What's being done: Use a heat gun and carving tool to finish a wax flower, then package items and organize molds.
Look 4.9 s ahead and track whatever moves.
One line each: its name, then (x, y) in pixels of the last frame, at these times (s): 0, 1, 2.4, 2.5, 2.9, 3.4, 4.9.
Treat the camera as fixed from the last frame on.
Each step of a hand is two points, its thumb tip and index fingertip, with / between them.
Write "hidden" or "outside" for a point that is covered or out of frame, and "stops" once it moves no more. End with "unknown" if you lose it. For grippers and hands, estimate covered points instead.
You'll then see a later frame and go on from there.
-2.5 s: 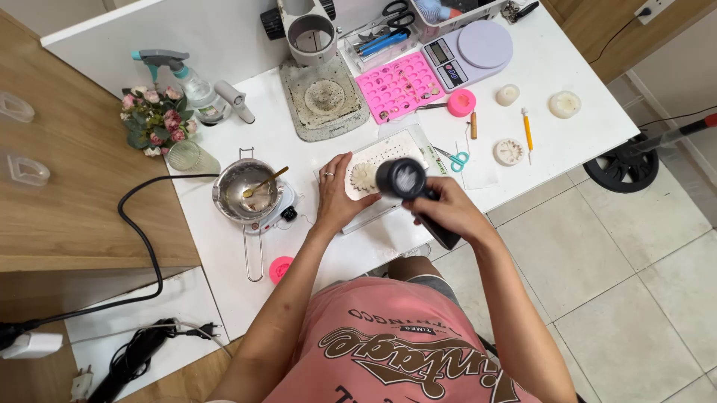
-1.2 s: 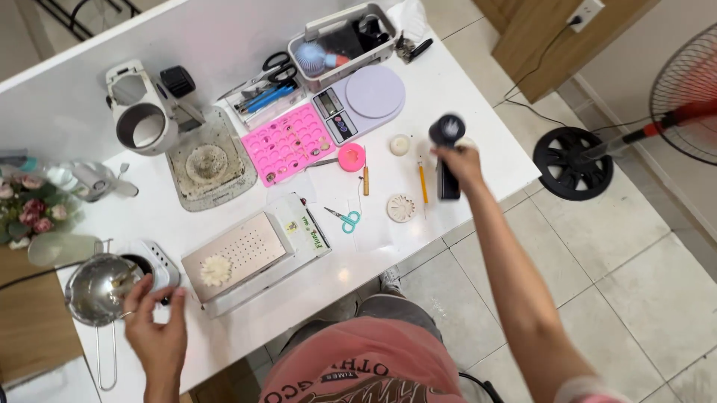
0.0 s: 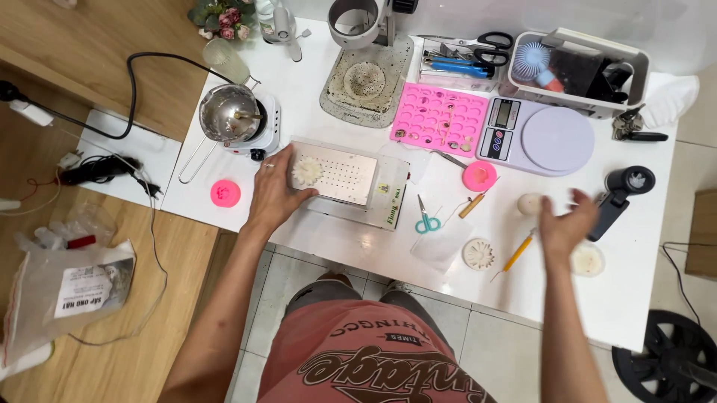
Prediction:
cream wax flower: (306, 171) (311, 258) (544, 325) stops
large round translucent mold with wax: (586, 260) (586, 260) (579, 276) (581, 279) (442, 256) (312, 252) (292, 265)
left hand: (315, 193)/(286, 145) (315, 274)/(315, 237) (441, 291)/(448, 278) (438, 291)/(446, 278) (390, 254)/(403, 239) (287, 240)/(308, 223) (272, 243)/(292, 218)
right hand: (546, 200)/(573, 193) (344, 255)/(320, 242) (552, 280)/(612, 268) (556, 279)/(616, 275) (416, 265)/(480, 238) (319, 255)/(342, 223) (311, 257)/(308, 240)

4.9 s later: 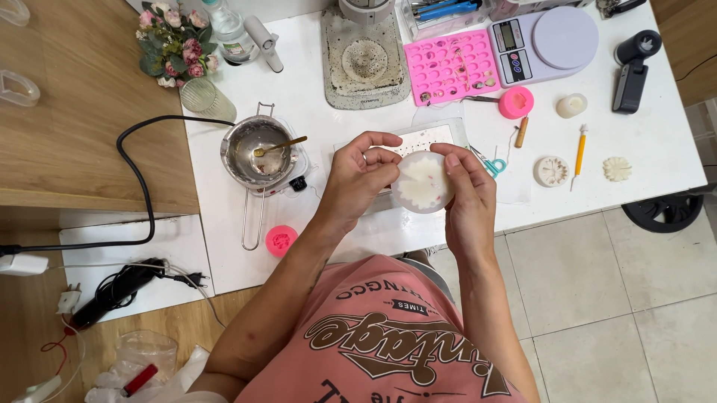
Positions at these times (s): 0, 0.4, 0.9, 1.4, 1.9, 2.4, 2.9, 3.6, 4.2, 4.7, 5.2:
large round translucent mold with wax: (423, 181) (428, 189) (434, 193) (431, 197) (433, 201) (431, 206) (433, 180) (503, 163) (476, 153) (472, 154) (461, 164)
wooden-handled needle tool: (522, 128) (522, 128) (522, 128) (522, 128) (522, 128) (522, 128) (522, 128) (522, 128) (513, 142) (624, 154) (588, 175)
left hand: (395, 170)/(400, 143) (405, 167)/(414, 157) (411, 174)/(415, 153) (414, 173)/(421, 154) (417, 169)/(423, 152) (417, 176)/(421, 159) (390, 140)/(441, 154) (415, 135)/(468, 151) (419, 125)/(487, 129) (434, 112)/(503, 131) (430, 119)/(493, 138)
right hand: (452, 156)/(433, 149) (454, 159)/(433, 156) (458, 159)/(436, 159) (451, 163)/(428, 163) (451, 160)/(432, 155) (447, 157)/(432, 148) (481, 140)/(443, 136) (508, 139)/(516, 137) (525, 141)/(531, 128) (598, 137)/(572, 138) (542, 152)/(536, 155)

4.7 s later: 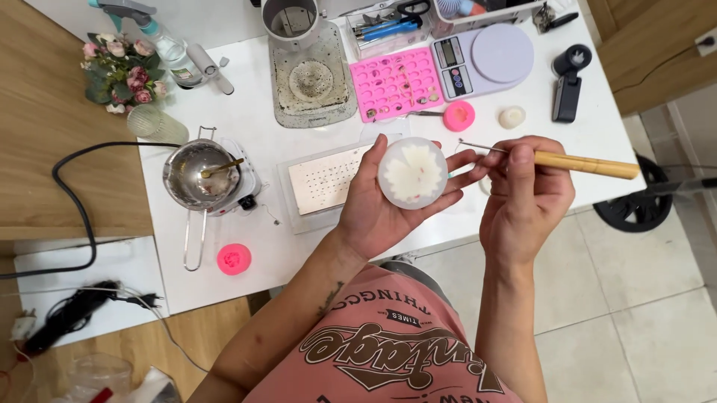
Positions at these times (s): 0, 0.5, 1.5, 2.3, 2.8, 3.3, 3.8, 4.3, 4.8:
large round translucent mold with wax: (412, 172) (408, 180) (406, 182) (405, 185) (402, 185) (403, 185) (403, 184) (403, 185) (396, 178)
wooden-handled needle tool: (555, 160) (463, 209) (440, 218) (463, 227) (478, 227) (470, 229) (475, 233) (470, 234) (492, 222)
left hand: (380, 132)/(446, 146) (377, 139)/(437, 153) (374, 142)/(434, 154) (372, 145)/(435, 159) (370, 141)/(437, 157) (372, 143)/(437, 157) (371, 143)/(437, 155) (372, 142)/(437, 157) (363, 136)/(430, 149)
right hand: (529, 146)/(509, 148) (479, 164)/(476, 167) (470, 170)/(470, 176) (473, 174)/(471, 178) (479, 174)/(474, 183) (475, 178)/(472, 185) (477, 178)/(475, 186) (477, 175)/(474, 182) (488, 178)/(485, 186)

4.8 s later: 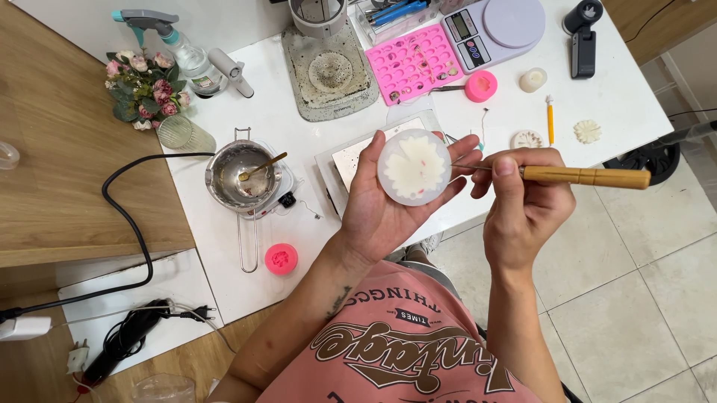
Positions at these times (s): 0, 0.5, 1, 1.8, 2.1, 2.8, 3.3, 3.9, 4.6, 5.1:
wooden-handled needle tool: (553, 175) (539, 179) (538, 179) (534, 185) (531, 184) (540, 182) (547, 183) (537, 189) stops
left hand: (377, 127)/(446, 135) (374, 125)/(442, 128) (373, 123)/(442, 126) (367, 119)/(438, 122) stops
right hand: (507, 160)/(504, 168) (493, 160)/(490, 167) (491, 160)/(487, 167) (488, 164)/(486, 173) (486, 165)/(483, 174) (493, 162)/(491, 170) (501, 166)/(497, 175) (491, 168)/(488, 176) stops

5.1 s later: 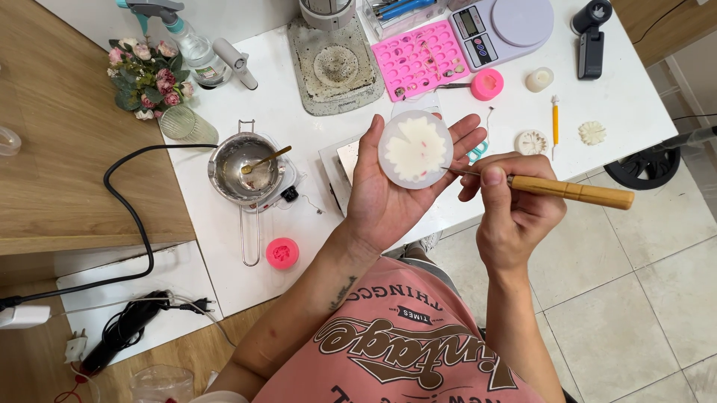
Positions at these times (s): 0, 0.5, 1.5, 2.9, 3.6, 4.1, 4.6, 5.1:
large round translucent mold with wax: (416, 149) (405, 145) (297, 145) (232, 89) (229, 76) (204, 86) (215, 87) (223, 85)
wooden-handled needle tool: (541, 186) (527, 182) (405, 132) (307, 58) (303, 46) (299, 70) (300, 79) (305, 80)
left hand: (373, 111)/(445, 115) (364, 115)/(430, 112) (251, 130)/(302, 110) (188, 77)/(233, 52) (184, 63)/(231, 38) (162, 77)/(203, 55) (174, 82)/(212, 55) (180, 81)/(216, 52)
right hand: (492, 165)/(491, 174) (490, 166)/(488, 168) (380, 131)/(377, 138) (289, 62)/(290, 74) (284, 52)/(286, 65) (279, 84)/(281, 92) (273, 84)/(278, 86) (278, 84)/(283, 85)

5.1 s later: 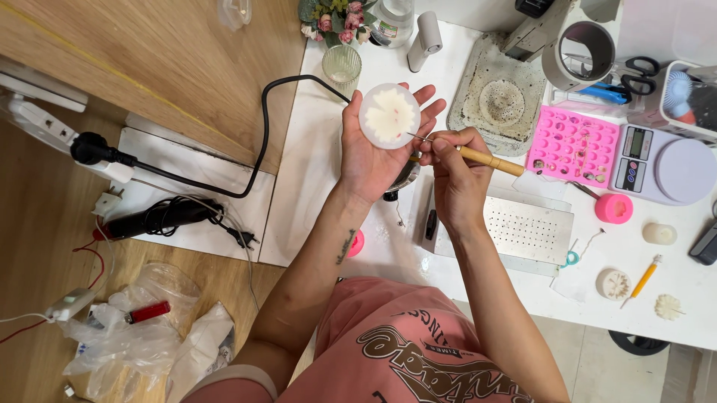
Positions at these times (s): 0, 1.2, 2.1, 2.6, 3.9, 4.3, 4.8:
large round translucent mold with wax: (390, 115) (394, 116) (400, 116) (402, 116) (405, 118) stops
left hand: (354, 91)/(405, 84) (359, 91)/(411, 85) (365, 86)/(422, 81) (369, 85)/(427, 81) (375, 83)/(433, 88) stops
right hand: (441, 142)/(445, 145) (443, 146)/(447, 151) (453, 145)/(460, 147) (453, 146)/(460, 150) stops

